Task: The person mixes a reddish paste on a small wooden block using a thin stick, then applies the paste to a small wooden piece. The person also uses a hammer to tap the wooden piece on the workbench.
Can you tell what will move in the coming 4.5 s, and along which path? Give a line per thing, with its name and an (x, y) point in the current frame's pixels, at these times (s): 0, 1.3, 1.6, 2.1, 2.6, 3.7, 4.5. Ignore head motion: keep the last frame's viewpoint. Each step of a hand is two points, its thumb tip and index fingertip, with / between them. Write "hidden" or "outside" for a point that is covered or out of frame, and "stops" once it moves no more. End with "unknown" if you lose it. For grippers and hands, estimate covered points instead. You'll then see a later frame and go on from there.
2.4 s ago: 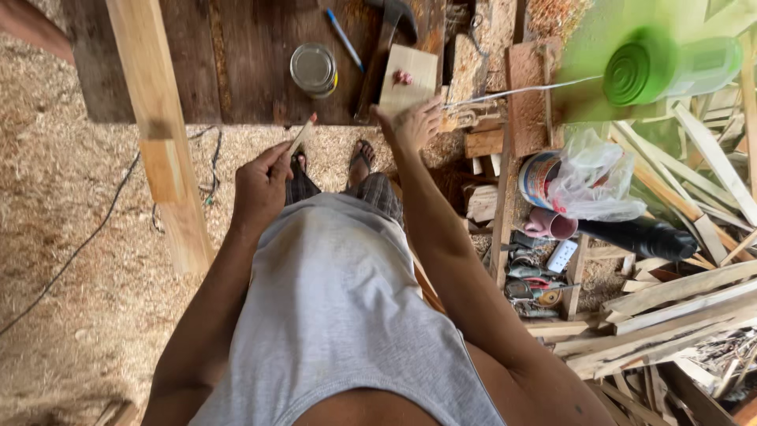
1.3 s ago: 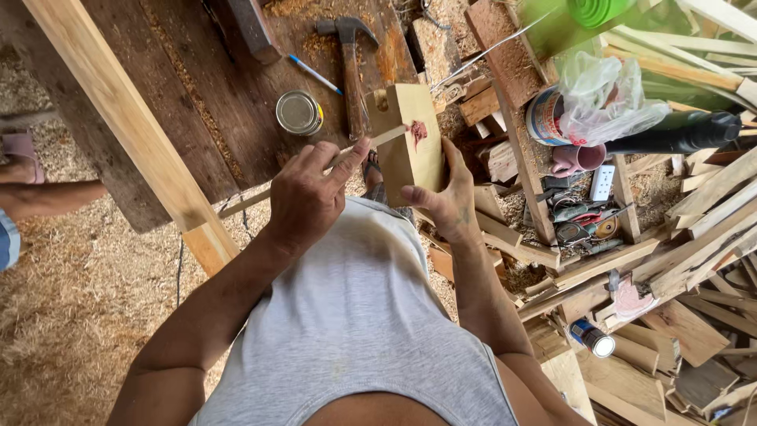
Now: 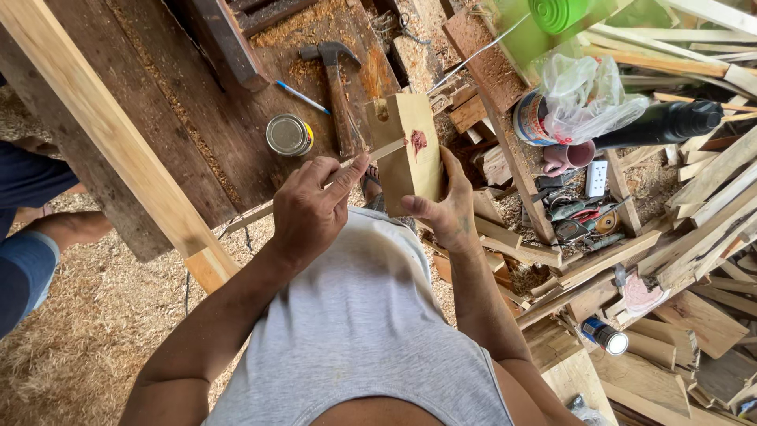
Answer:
small wooden block with reddish paste: (406, 151) (412, 148) (416, 145) (414, 144) (404, 148) (411, 150) (421, 147)
thin wooden stick: (317, 185) (309, 175) (270, 175) (249, 184) (326, 181) stops
left hand: (351, 183)/(367, 154) (354, 170)/(364, 145) (328, 166)/(349, 145) (332, 177)/(342, 158) (351, 174)/(374, 142) (352, 183)/(368, 155) (356, 173)/(370, 147)
right hand: (408, 199)/(441, 146) (406, 204)/(440, 145) (394, 202)/(462, 143) (387, 203)/(460, 140) (403, 202)/(439, 139) (410, 201)/(444, 144) (416, 200)/(451, 139)

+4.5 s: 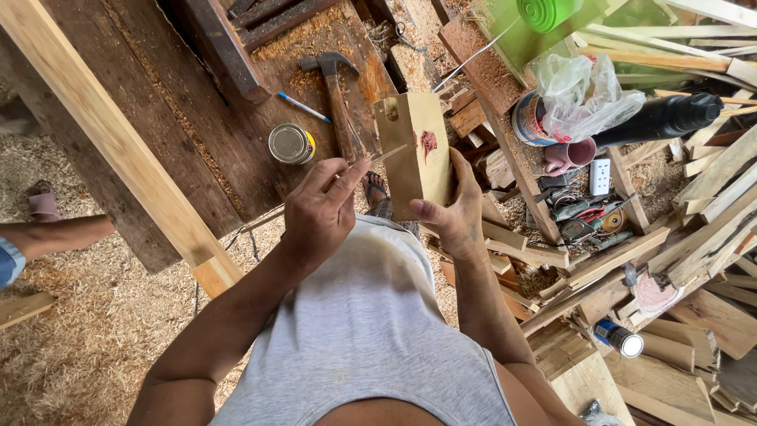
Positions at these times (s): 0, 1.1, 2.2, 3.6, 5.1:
small wooden block with reddish paste: (415, 153) (384, 134) (326, 132) stops
thin wooden stick: (322, 189) (261, 199) (251, 239) (250, 183) (191, 152)
tin can with yellow band: (292, 144) (292, 144) (273, 175) (279, 201) (339, 144)
round metal can lid: (287, 143) (287, 143) (270, 171) (254, 185) (187, 219)
left hand: (354, 180)/(366, 154) (303, 175)/(301, 163) (277, 209)/(251, 198) (261, 182)/(282, 175) (201, 168)/(190, 130)
right hand: (412, 204)/(447, 146) (383, 171)/(431, 131) (285, 182)/(288, 135) (306, 203)/(316, 159) (332, 141)/(424, 98)

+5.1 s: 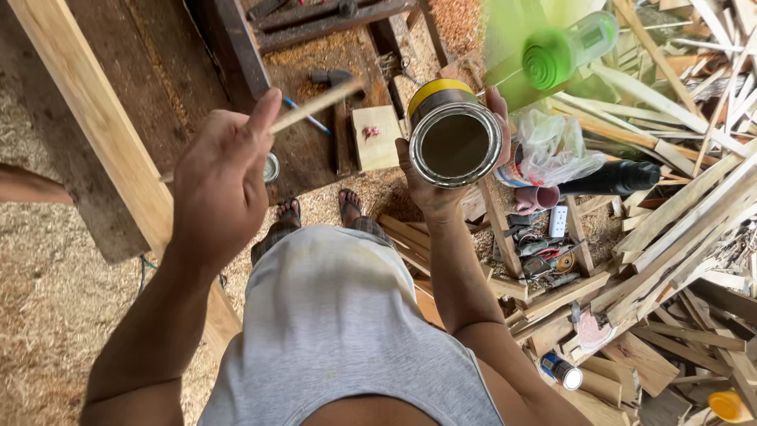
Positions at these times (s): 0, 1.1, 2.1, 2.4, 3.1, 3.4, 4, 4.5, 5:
thin wooden stick: (270, 128) (331, 282) (409, 267) (406, 262) (409, 251) (424, 247) (437, 215) (402, 263) (437, 231)
tin can with yellow band: (452, 133) (472, 148) (496, 149) (495, 157) (506, 156) (498, 157) (494, 156) (497, 150) (512, 168)
left hand: (272, 145)/(277, 106) (376, 276)/(367, 266) (437, 256)/(450, 229) (437, 248)/(450, 224) (463, 229)/(469, 208) (468, 231)/(468, 218) (449, 200)/(453, 207) (452, 238)/(453, 214) (463, 214)/(477, 220)
right hand: (398, 141)/(499, 113) (403, 150)/(510, 127) (397, 131)/(534, 103) (395, 134)/(533, 105) (445, 185)/(546, 101) (456, 197)/(541, 102) (443, 193)/(547, 97) (431, 143)/(551, 96) (454, 189)/(562, 114)

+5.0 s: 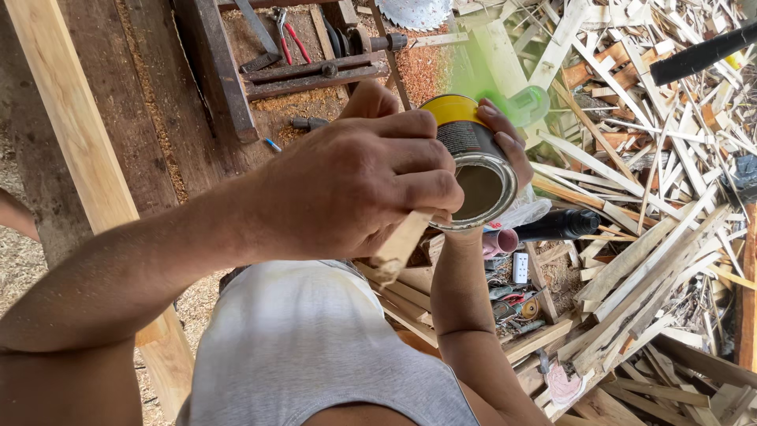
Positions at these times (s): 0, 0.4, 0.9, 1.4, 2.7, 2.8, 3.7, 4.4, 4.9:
thin wooden stick: (416, 225) (407, 248) (411, 210) (391, 217) (381, 213) (380, 212) (370, 211) (377, 228) (368, 206)
tin can with yellow band: (468, 163) (458, 167) (457, 166) (450, 164) (453, 159) (453, 160) (452, 142) stops
left hand: (436, 211)/(447, 210) (448, 228)/(444, 223) (433, 208)/(445, 205) (425, 210)/(420, 200) (426, 209)/(423, 197) (416, 205)/(418, 195) (413, 210)/(410, 192) (410, 225)/(410, 213) (409, 198)/(405, 178)
right hand: (428, 201)/(504, 139) (427, 206)/(470, 134) (422, 208)/(471, 125) (416, 196)/(463, 120) (411, 190)/(468, 115) (412, 186)/(470, 114) (414, 171)/(484, 107) (431, 142)/(504, 120) (425, 135)/(500, 122)

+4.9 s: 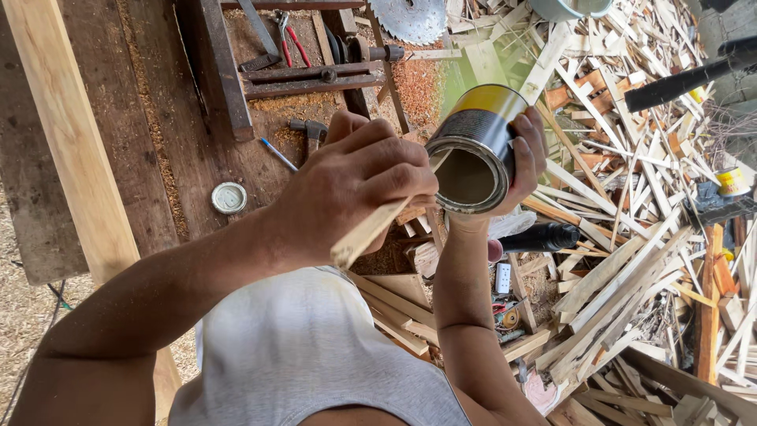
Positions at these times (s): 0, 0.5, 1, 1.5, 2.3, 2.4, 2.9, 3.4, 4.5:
thin wooden stick: (390, 209) (387, 163) (401, 167) (371, 196) (308, 171) (293, 156) (346, 162) (323, 160) (338, 201)
tin can with yellow band: (477, 150) (464, 145) (477, 148) (455, 142) (457, 126) (466, 126) (447, 131) (407, 113) (384, 213)
left hand: (432, 204)/(432, 185) (399, 172)/(377, 169) (409, 182)/(360, 178) (405, 165)/(383, 165) (377, 175)/(366, 157) (376, 187)/(371, 153) (351, 165)/(347, 154) (303, 179)/(298, 173) (336, 207)/(335, 204)
right hand: (446, 143)/(524, 138) (418, 151)/(512, 131) (375, 190)/(386, 175) (379, 177)/(387, 168) (431, 125)/(491, 133) (426, 125)/(488, 129) (408, 131)/(481, 128) (372, 120)/(439, 87) (362, 223)/(389, 205)

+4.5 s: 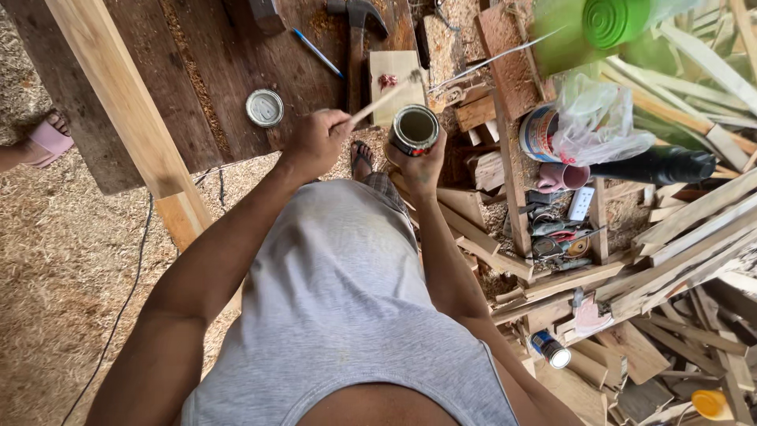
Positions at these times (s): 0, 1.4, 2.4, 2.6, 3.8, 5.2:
thin wooden stick: (357, 116) (338, 90) (332, 96) (314, 97) (289, 215) (262, 180)
tin can with yellow band: (415, 130) (395, 148) (399, 141) (407, 131) (332, 95) (386, 36)
left hand: (355, 124)/(354, 120) (338, 94)/(343, 87) (338, 99)/(337, 96) (328, 90)/(332, 84) (308, 167)/(301, 148) (302, 156)/(273, 138)
right hand: (387, 143)/(422, 119) (387, 176)/(402, 127) (388, 167)/(411, 120) (390, 153)/(411, 116) (282, 150)/(299, 122) (310, 88)/(301, 58)

